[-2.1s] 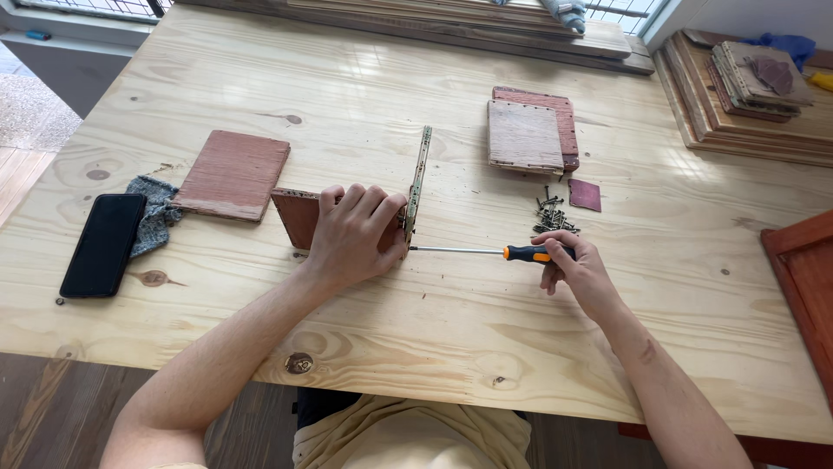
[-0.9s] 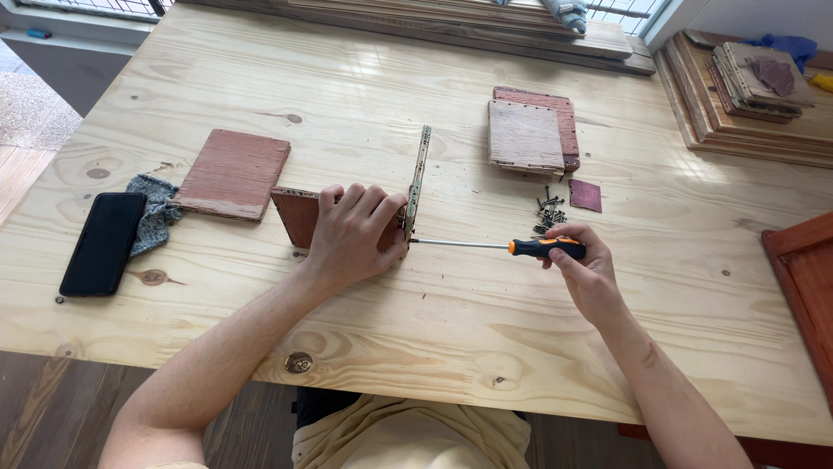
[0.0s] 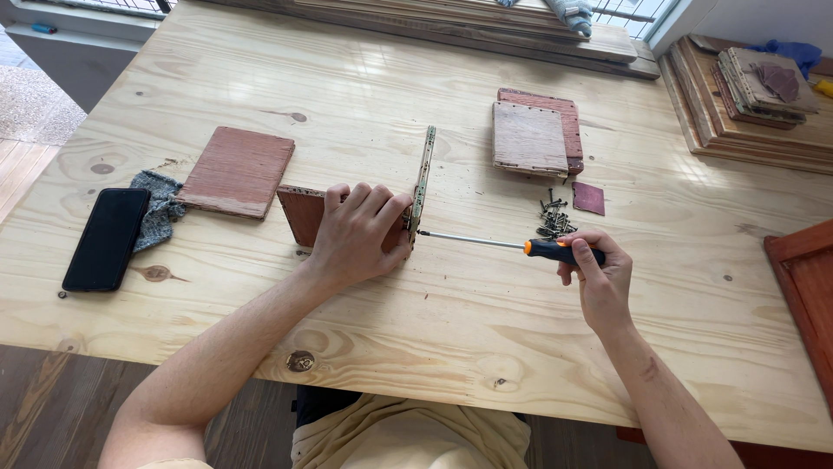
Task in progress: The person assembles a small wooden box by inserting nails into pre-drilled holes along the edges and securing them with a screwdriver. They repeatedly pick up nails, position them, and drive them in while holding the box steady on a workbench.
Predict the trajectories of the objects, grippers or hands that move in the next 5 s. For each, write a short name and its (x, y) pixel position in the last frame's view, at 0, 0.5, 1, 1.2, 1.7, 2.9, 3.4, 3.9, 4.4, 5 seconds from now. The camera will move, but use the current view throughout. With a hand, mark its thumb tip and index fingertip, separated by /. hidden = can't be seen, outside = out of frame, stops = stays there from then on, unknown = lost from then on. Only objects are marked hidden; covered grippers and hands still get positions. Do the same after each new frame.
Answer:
black and orange screwdriver: (527, 248) (512, 256) (526, 249) (527, 249) (525, 247) (525, 249) (541, 246) (533, 249) stops
right hand: (579, 238)/(567, 244) (560, 239)/(550, 247) (580, 236)/(566, 245) (581, 239)/(571, 246) (575, 246)/(572, 233) (570, 242)/(563, 240) (597, 238)/(582, 245) (587, 241)/(572, 248) (591, 240)/(576, 249) (587, 240)/(581, 231)

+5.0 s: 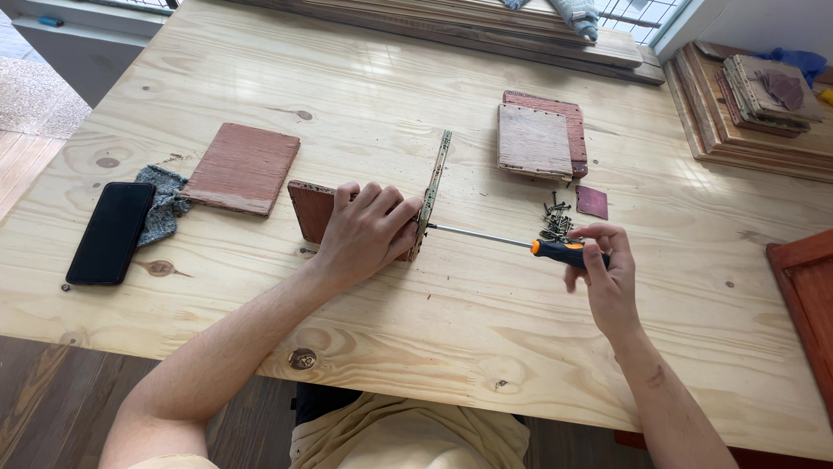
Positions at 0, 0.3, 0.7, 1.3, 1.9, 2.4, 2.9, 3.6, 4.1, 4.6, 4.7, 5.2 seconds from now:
black and orange screwdriver: (535, 248) (535, 247) (536, 245) (540, 247) (541, 244) (541, 247) (542, 244) (542, 242) (543, 243) (544, 246) (545, 245) (512, 276)
right hand: (593, 243)/(587, 233) (588, 244)/(586, 234) (584, 249)/(589, 234) (587, 253)/(604, 232) (586, 255)/(603, 232) (588, 249)/(595, 236) (588, 247)/(590, 233) (588, 251)/(593, 231) (596, 249)/(595, 237) (604, 242)/(592, 238) (600, 250)/(598, 233) (572, 260)/(574, 249)

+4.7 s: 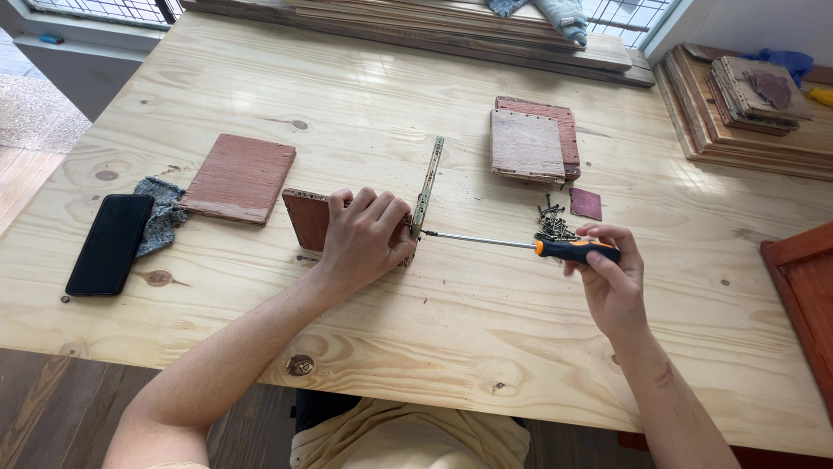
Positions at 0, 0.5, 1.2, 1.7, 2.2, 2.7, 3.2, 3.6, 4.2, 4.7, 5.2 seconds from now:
black and orange screwdriver: (539, 248) (507, 279) (464, 337) (464, 337) (464, 337) (464, 337) (469, 316) (527, 243) stops
small dark screw: (427, 233) (425, 232) (425, 232) (427, 231) (527, 246) (555, 256) hidden hidden hidden hidden hidden
left hand: (403, 231)/(404, 216) (403, 230)/(404, 215) (406, 228)/(404, 213) (407, 229)/(403, 215) (404, 241)/(402, 219) (400, 237)/(400, 213) (406, 240)/(406, 214) (410, 239)/(409, 210) (416, 246)/(412, 204) stops
right hand: (594, 251)/(591, 235) (566, 262)/(569, 251) (458, 268)/(455, 265) (435, 237)/(436, 238) (535, 253)/(529, 245) (560, 260)/(561, 246) (516, 332)/(504, 309) (583, 245)/(586, 230) stops

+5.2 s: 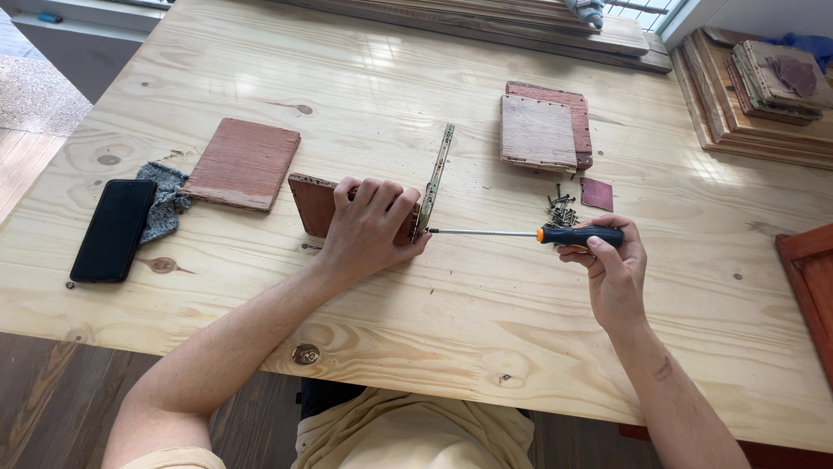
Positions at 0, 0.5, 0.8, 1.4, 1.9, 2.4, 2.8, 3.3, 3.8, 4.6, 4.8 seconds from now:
black and orange screwdriver: (539, 234) (540, 235) (540, 235) (541, 235) (540, 234) (533, 251) (532, 252) (530, 253) (535, 245) stops
right hand: (593, 239)/(598, 225) (593, 239)/(599, 226) (594, 240)/(599, 226) (596, 239)/(600, 226) (594, 233)/(595, 224) (583, 254)/(582, 241) (588, 247)/(580, 240) (569, 256)/(563, 252) (577, 256)/(580, 239) (583, 263)/(604, 235) (588, 249)/(574, 248)

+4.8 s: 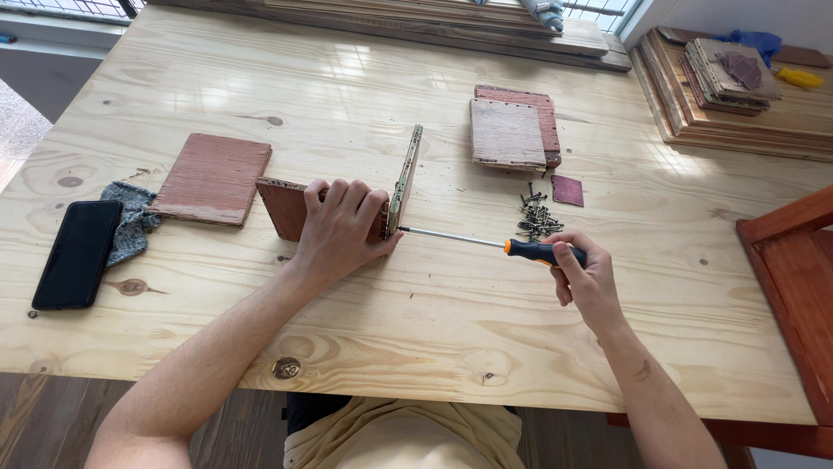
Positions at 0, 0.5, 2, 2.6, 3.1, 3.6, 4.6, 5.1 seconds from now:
right hand: (561, 244)/(547, 244) (557, 252)/(559, 233) (554, 253)/(557, 238) (568, 240)/(556, 235) (559, 251)/(559, 234) (563, 249)/(569, 239) (559, 261)/(573, 238) (569, 251)/(578, 239)

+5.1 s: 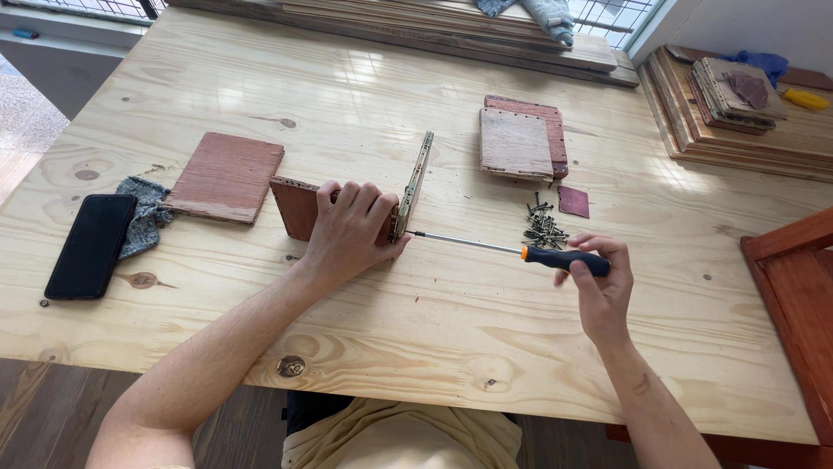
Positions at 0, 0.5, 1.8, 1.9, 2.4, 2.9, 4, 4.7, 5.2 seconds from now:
black and orange screwdriver: (525, 253) (524, 253) (442, 302) (441, 302) (438, 306) (438, 306) (500, 254) (507, 245) (508, 244)
small dark screw: (413, 233) (414, 233) (413, 233) (413, 233) (408, 231) (516, 231) hidden hidden hidden
right hand: (577, 261)/(586, 249) (582, 255)/(582, 245) (471, 321)/(466, 311) (465, 322)/(463, 307) (416, 234)/(417, 245) (521, 237)/(523, 232) (549, 244)/(538, 239) (559, 239)/(548, 235) (558, 238)/(547, 235)

